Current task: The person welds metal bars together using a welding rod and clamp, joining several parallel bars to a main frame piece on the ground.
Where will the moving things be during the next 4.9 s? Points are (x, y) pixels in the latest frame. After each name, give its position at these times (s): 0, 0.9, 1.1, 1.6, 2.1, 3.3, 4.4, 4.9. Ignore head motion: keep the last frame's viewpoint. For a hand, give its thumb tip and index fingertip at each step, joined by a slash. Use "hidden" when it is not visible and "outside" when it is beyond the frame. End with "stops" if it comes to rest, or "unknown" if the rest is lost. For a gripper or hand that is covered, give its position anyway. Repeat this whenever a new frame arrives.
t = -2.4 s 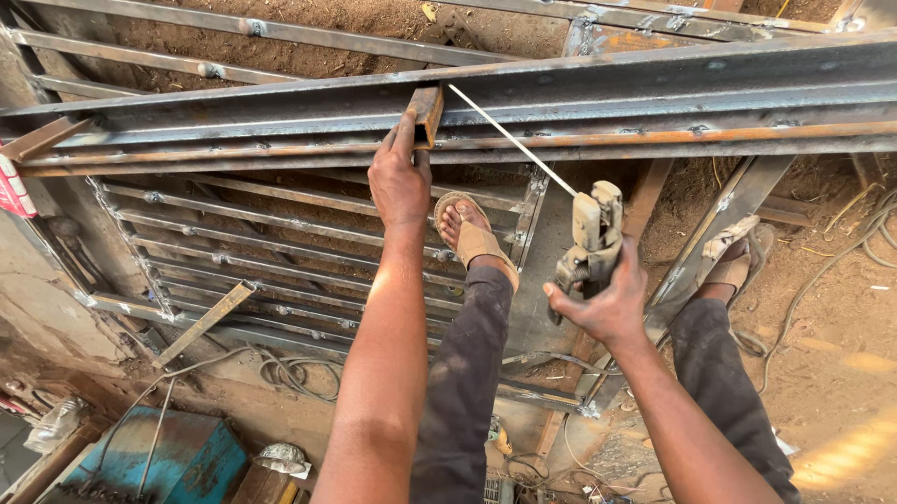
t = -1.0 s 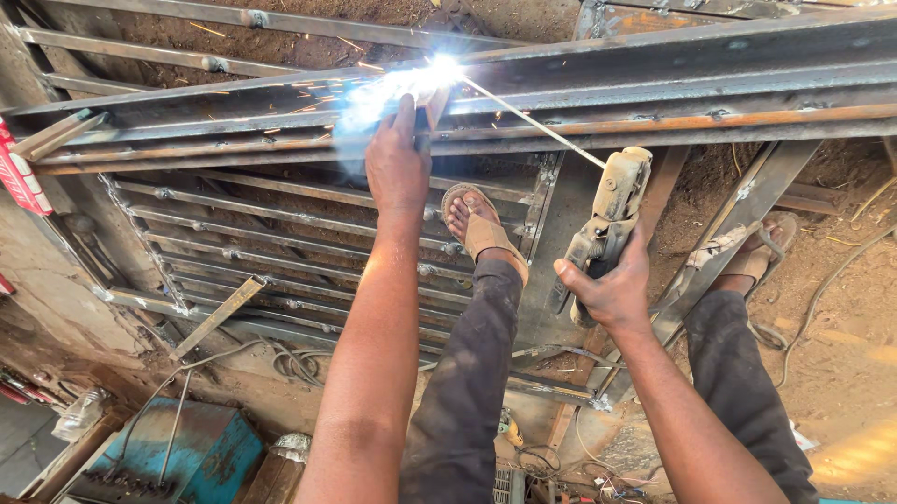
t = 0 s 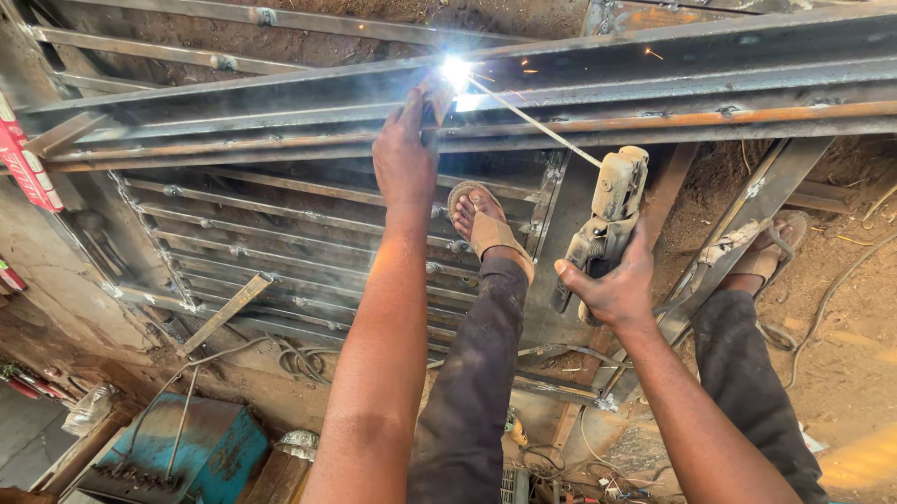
welding electrode holder with rod: (605, 230) (603, 230) (602, 228) (598, 226) (598, 225) (592, 226) (586, 223) (583, 222)
right hand: (562, 263)/(608, 209) (558, 264)/(603, 209) (557, 263)/(603, 207) (553, 262)/(601, 205) (552, 261)/(598, 209) (549, 259)/(595, 206) (545, 259)/(589, 207) (540, 259)/(585, 206)

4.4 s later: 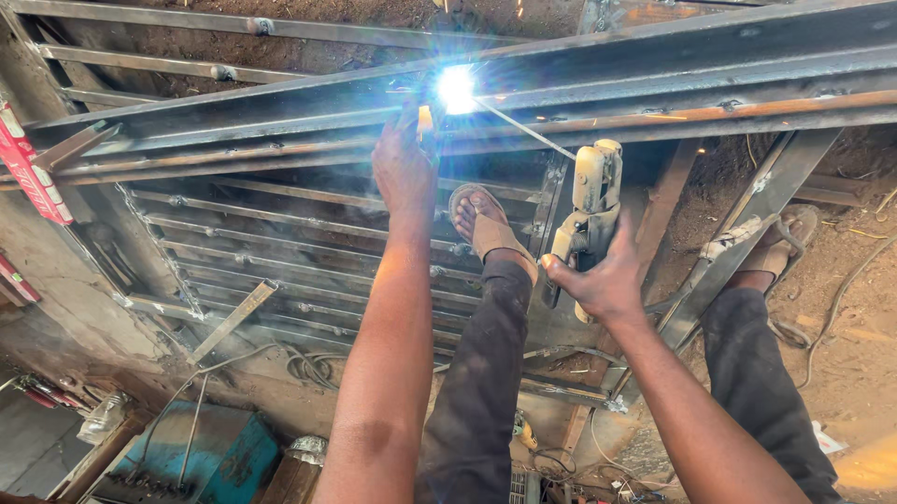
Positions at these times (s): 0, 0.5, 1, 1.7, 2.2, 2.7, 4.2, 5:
welding electrode holder with rod: (589, 221) (585, 220) (585, 217) (583, 214) (582, 211) (578, 209) (572, 209) (568, 209)
right hand: (547, 259)/(592, 205) (542, 259)/(587, 205) (545, 254)/(586, 200) (543, 251)/(585, 201) (544, 250)/(588, 198) (537, 249)/(580, 199) (532, 246)/(574, 199) (529, 245)/(571, 204)

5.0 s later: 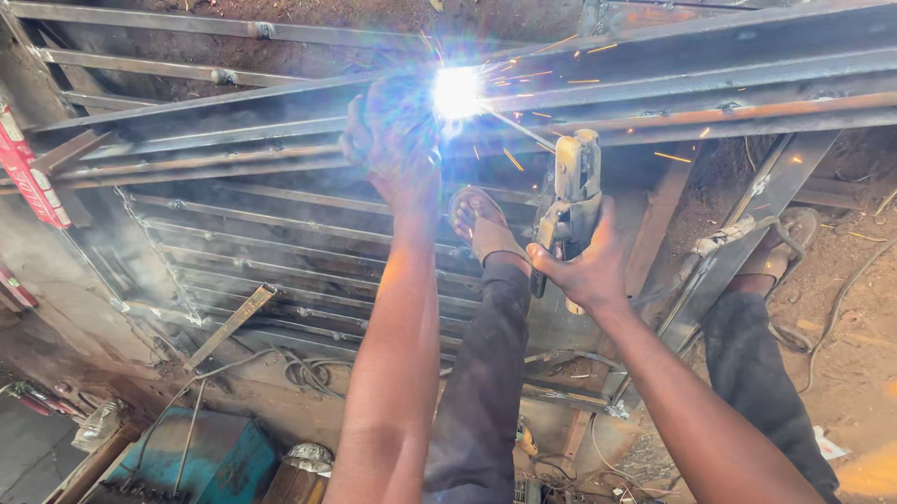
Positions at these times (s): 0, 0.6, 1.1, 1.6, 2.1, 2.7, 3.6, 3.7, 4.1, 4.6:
welding electrode holder with rod: (570, 211) (568, 211) (575, 213) (502, 285) (388, 268) (359, 211) (344, 184) (352, 188) (356, 190) (359, 183)
left hand: (437, 122)/(426, 99) (429, 141)/(420, 100) (441, 133)/(425, 101) (446, 267)/(456, 252) (422, 305)/(441, 280) (398, 239)/(421, 222) (394, 215)/(412, 206) (398, 214)/(414, 209) (408, 216)/(421, 207) (410, 215)/(427, 207)
right hand: (531, 247)/(572, 206) (530, 244)/(573, 202) (534, 256)/(580, 210) (546, 347)/(525, 276) (370, 331)/(357, 273) (324, 262)/(330, 215) (300, 236)/(306, 186) (306, 241)/(313, 189) (298, 240)/(306, 194) (304, 238)/(304, 190)

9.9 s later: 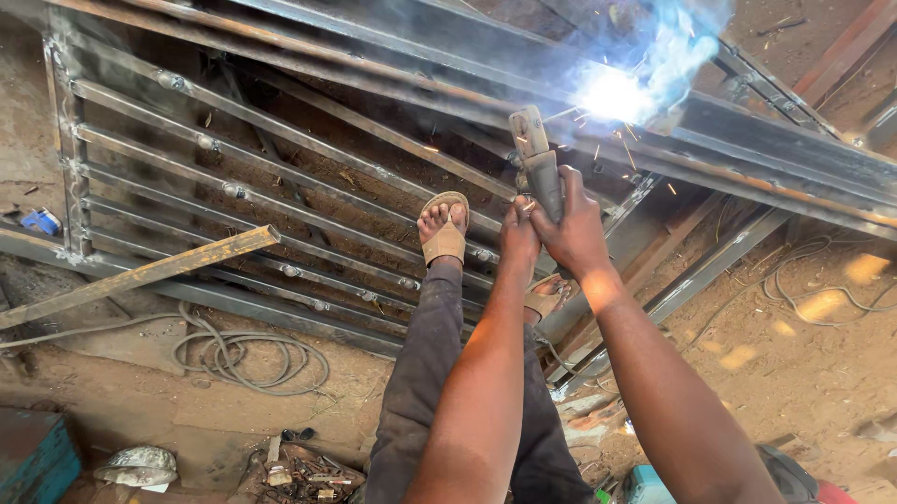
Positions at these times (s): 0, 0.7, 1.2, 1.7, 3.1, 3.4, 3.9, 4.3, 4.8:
welding electrode holder with rod: (538, 160) (537, 233) (591, 250) (592, 244) (599, 236) (597, 234) (594, 230) stops
left hand: (522, 199)/(536, 207) (526, 261)/(534, 258) (576, 275)/(585, 276) (582, 268)/(595, 263) (588, 265)/(593, 255) (586, 265)/(591, 254) (583, 262)/(591, 252) (582, 259)/(590, 252) (578, 255)/(582, 246)
right hand: (530, 205)/(559, 166) (544, 272)/(564, 236) (596, 287)/(620, 262) (598, 285)/(621, 260) (600, 278)/(617, 250) (595, 275)/(613, 248) (593, 272)/(612, 244) (593, 273)/(609, 245) (591, 269)/(609, 238)

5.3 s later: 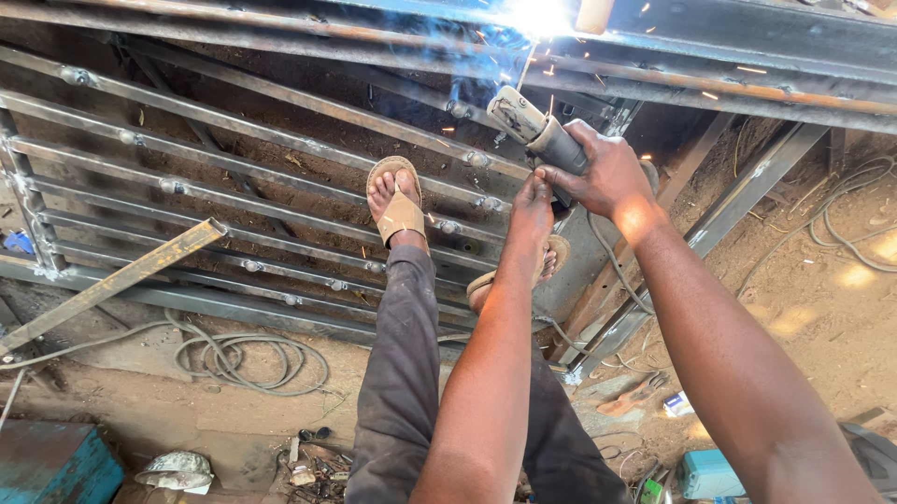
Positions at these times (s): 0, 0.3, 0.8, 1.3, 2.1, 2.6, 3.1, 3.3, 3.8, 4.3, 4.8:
welding electrode holder with rod: (541, 133) (540, 133) (541, 128) (532, 130) (531, 126) (533, 130) (559, 121) (558, 119) (561, 119) (550, 132) (560, 119)
left hand: (542, 176)/(556, 168) (542, 174)/(550, 170) (537, 171)/(547, 172) (529, 171)/(536, 166) (527, 170)/(536, 164) (528, 173)/(534, 166) (549, 170)/(558, 166) (552, 165)/(564, 165) (553, 166)/(563, 163) (548, 171)/(553, 168) (554, 165)/(560, 164)
right hand: (541, 173)/(561, 136) (539, 172)/(557, 134) (535, 170)/(554, 138) (528, 170)/(547, 136) (526, 166)/(550, 134) (529, 167)/(548, 136) (552, 164)/(574, 135) (552, 161)/(578, 130) (556, 161)/(577, 131) (548, 167)/(575, 129) (554, 159)/(579, 125)

